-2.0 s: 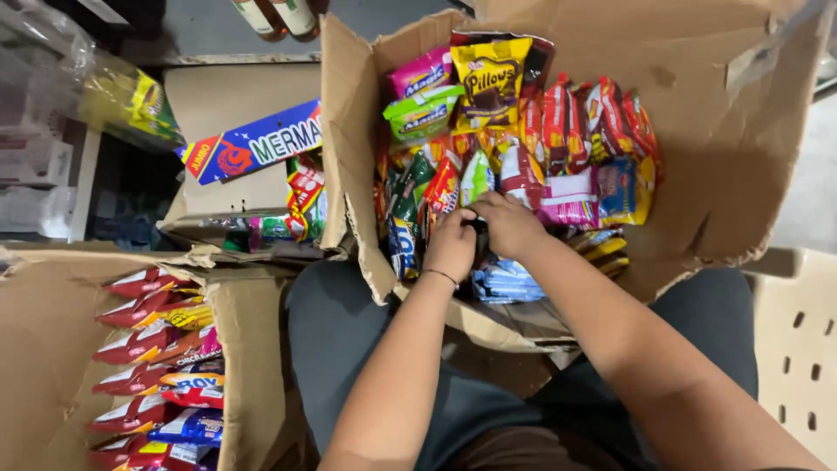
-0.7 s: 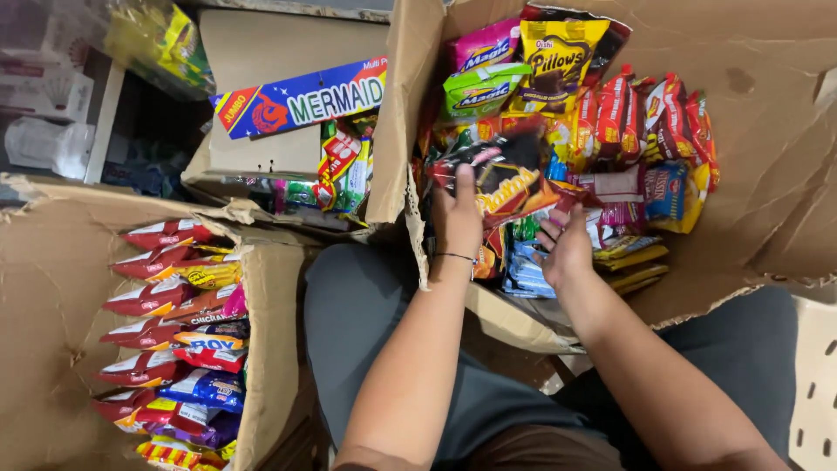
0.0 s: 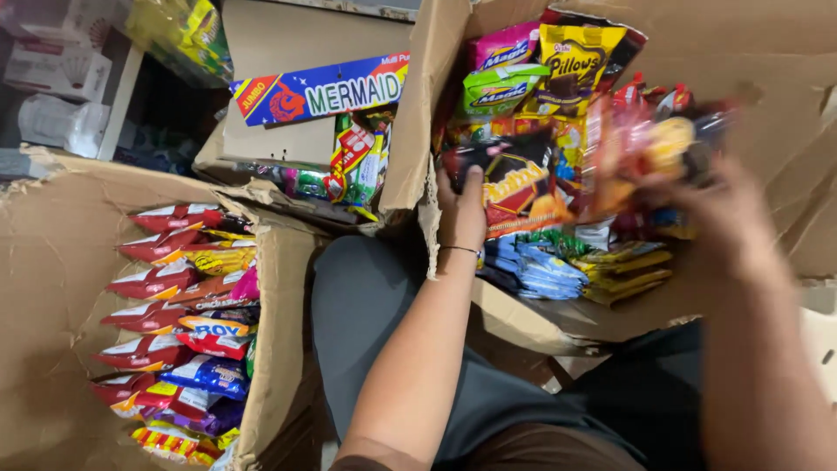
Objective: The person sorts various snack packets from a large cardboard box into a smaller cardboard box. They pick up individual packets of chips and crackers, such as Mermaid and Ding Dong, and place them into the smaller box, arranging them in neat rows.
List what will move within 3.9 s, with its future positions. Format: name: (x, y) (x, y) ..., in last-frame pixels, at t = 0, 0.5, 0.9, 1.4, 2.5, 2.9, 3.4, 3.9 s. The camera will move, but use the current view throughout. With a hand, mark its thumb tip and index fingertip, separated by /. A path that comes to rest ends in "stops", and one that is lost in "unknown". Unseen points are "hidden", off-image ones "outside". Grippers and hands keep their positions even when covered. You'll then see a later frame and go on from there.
black Piattos chip packet: (513, 183) (523, 250) (548, 195) (334, 80) (220, 233) (226, 238) stops
black Piattos chip packet: (654, 147) (543, 208) (571, 222) (395, 146) (225, 276) (232, 279) stops
maroon Nova chip packet: (567, 182) (567, 182) (567, 182) (567, 182) (567, 182) (567, 182) (568, 188) (545, 205)
left hand: (471, 167)/(443, 154) (522, 190)/(511, 165) (565, 269)/(531, 166) (201, 409)/(99, 288) (272, 287)/(235, 268) (226, 275)/(132, 257) (546, 243)/(541, 215) (566, 259)/(525, 189)
right hand: (646, 189)/(656, 178) (562, 253)/(561, 193) (587, 252)/(586, 199) (367, 226)/(377, 167) (245, 304)/(207, 263) (410, 325)/(397, 309) (570, 210)/(594, 172) (560, 207)/(564, 201)

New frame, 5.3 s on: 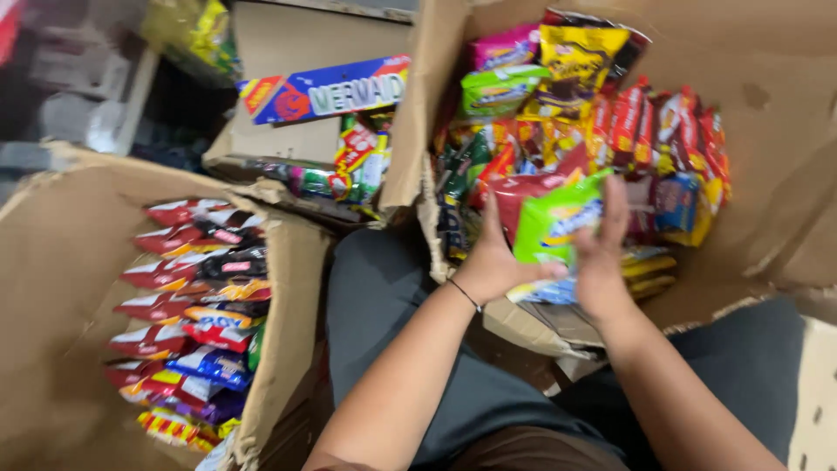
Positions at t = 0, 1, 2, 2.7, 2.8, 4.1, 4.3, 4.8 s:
maroon Nova chip packet: (530, 190) (75, 248) (180, 227) stops
light green Magic cracker packet: (562, 222) (106, 277) (172, 267) stops
Boy Bawang corn snack packet: (452, 233) (452, 233) (452, 233) (452, 233) (459, 229) (519, 189) (505, 175) (515, 176)
red Oishi Rinbee packet: (494, 170) (494, 170) (494, 170) (494, 170) (494, 170) (494, 170) (550, 214) (542, 220)
left hand: (555, 263)/(485, 190) (105, 309)/(41, 256) (148, 287)/(102, 260) (528, 241)/(544, 233) (500, 208)/(512, 192) (521, 207)/(493, 183) (509, 200)/(481, 173) (512, 206)/(487, 173)
right hand: (573, 229)/(614, 178) (105, 307)/(84, 225) (274, 306)/(237, 277) (463, 220)/(440, 195) (464, 234)/(452, 218) (568, 214)/(574, 207) (539, 241)/(555, 234) (563, 202)/(562, 193)

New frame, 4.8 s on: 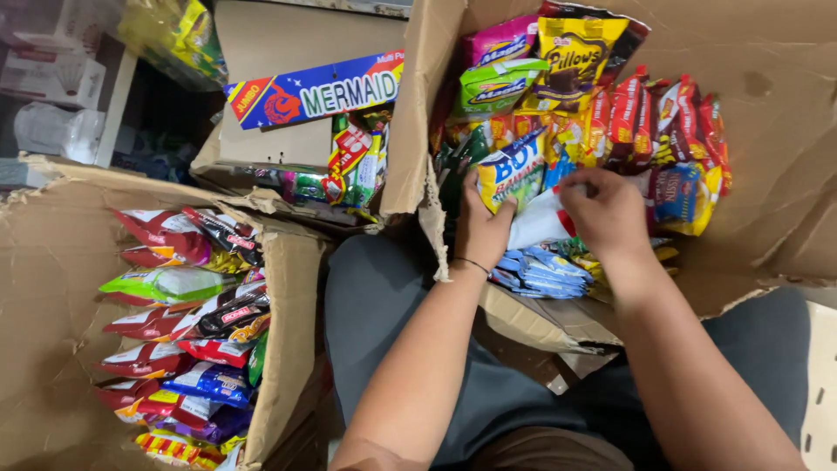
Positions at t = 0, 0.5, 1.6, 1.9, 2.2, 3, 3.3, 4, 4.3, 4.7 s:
Boy Bawang corn snack packet: (513, 171) (518, 171) outside (81, 311) (97, 268) (111, 278) stops
red Oishi Rinbee packet: (544, 217) (544, 197) outside (102, 330) (111, 294) (113, 312) stops
pink Magic cracker packet: (637, 190) (637, 190) (637, 190) (637, 190) (637, 190) (637, 190) (637, 190) (633, 209) (617, 218) (588, 204)
dark green Piattos chip packet: (454, 170) (454, 170) (454, 170) (454, 170) (454, 170) (454, 170) (454, 170) (454, 170) (454, 170) (496, 204)
left hand: (512, 203)/(484, 169) (558, 235)/(517, 181) outside (105, 324)/(92, 313) (124, 294)/(84, 301) (75, 291)/(51, 286) (373, 285)/(375, 282) (596, 267)/(602, 241) (600, 268)/(592, 215) (581, 240)/(573, 211)
right hand: (565, 196)/(564, 186) (644, 160)/(620, 152) outside (105, 327)/(69, 296) (157, 316)/(124, 274) (435, 308)/(425, 297) (567, 245)/(570, 237) (670, 205)/(664, 207) (639, 217)/(640, 221) (521, 206)/(515, 186)

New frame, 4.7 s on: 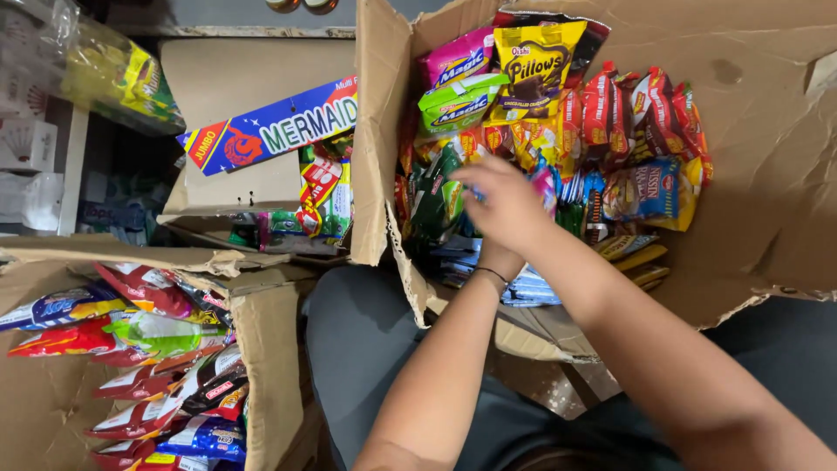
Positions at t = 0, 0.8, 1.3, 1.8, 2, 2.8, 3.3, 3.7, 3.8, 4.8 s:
pink Magic cracker packet: (543, 191) (509, 216) (561, 189) (396, 271) (95, 395) (215, 363) (210, 380) stops
dark green Piattos chip packet: (438, 194) (569, 195) (594, 238) (421, 332) (151, 441) (252, 391) (228, 404) stops
light green Magic cracker packet: (462, 103) (462, 103) (462, 103) (462, 103) (462, 103) (462, 103) (462, 103) (462, 103) (462, 103) (502, 172)
left hand: (538, 226)/(528, 199) (534, 236)/(512, 211) (575, 259)/(537, 191) (381, 420)/(289, 294) outside (252, 396)/(226, 359) (201, 392)/(95, 360) (483, 173)/(484, 156) (474, 183)/(465, 163) (511, 195)/(485, 170)
right hand: (467, 194)/(458, 175) (587, 205)/(591, 178) (602, 241)/(608, 200) (470, 324)/(452, 267) (190, 456)/(160, 404) (230, 413)/(220, 384) (389, 413)/(375, 411) (485, 195)/(486, 171) (485, 167)/(490, 130) (536, 92)/(540, 71)

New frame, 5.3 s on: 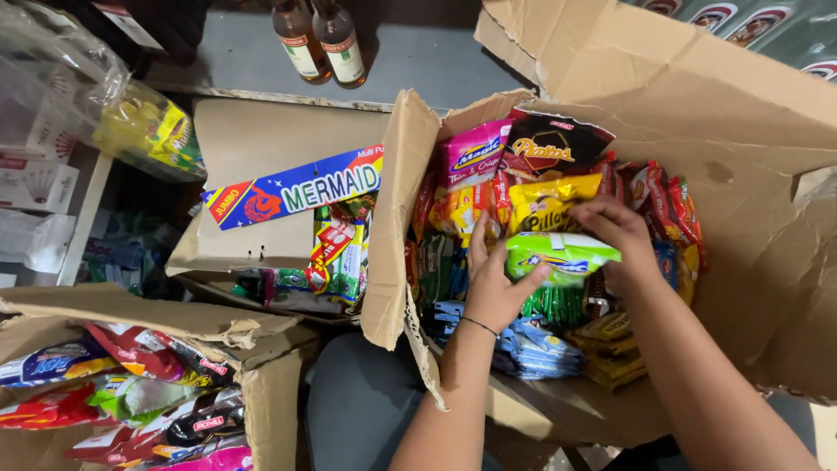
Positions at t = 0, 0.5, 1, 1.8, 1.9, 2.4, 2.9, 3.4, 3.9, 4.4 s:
light green Magic cracker packet: (560, 258) (535, 260) (557, 270) (573, 287) (575, 288) (500, 397) outside outside outside outside
yellow Pillows snack packet: (553, 207) (529, 203) (552, 208) (575, 240) (581, 238) (491, 316) outside (89, 447) (89, 437) (89, 437)
black Piattos chip packet: (552, 145) (545, 151) (622, 241) hidden hidden hidden hidden hidden hidden hidden
left hand: (545, 271)/(518, 239) (526, 258)/(506, 233) (550, 270)/(514, 230) (552, 315)/(519, 254) (555, 318)/(523, 253) outside/(442, 330) outside outside/(107, 431) outside (522, 317)/(530, 285)
right hand: (585, 218)/(580, 214) (586, 155)/(599, 141) (643, 218)/(634, 203) (577, 313)/(582, 279) (583, 311)/(584, 276) unknown

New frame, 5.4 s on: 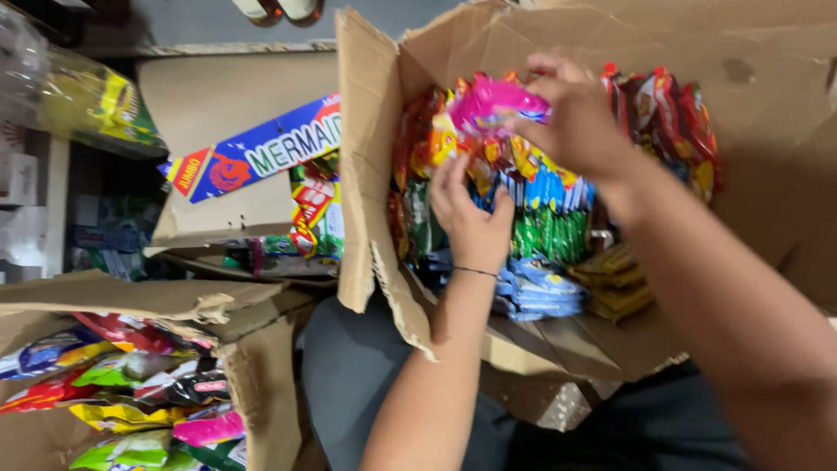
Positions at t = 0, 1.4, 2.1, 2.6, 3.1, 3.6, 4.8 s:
pink Magic cracker packet: (497, 107) (552, 313) (61, 445) (72, 430) stops
blue Nissin Ramen packet: (667, 220) (667, 220) (667, 220) (667, 220) (667, 220) hidden (568, 233)
left hand: (504, 191)/(463, 155) (483, 421)/(459, 361) (15, 455)/outside (47, 423)/(56, 410) (479, 417)/(479, 379) (557, 267)/(559, 252) (559, 239)/(531, 218)
right hand: (510, 131)/(521, 99) (549, 330)/(560, 281) (479, 343)/(471, 316) (460, 355)/(451, 328) (495, 346)/(494, 313) (628, 206)/(626, 188) (650, 193)/(661, 192)

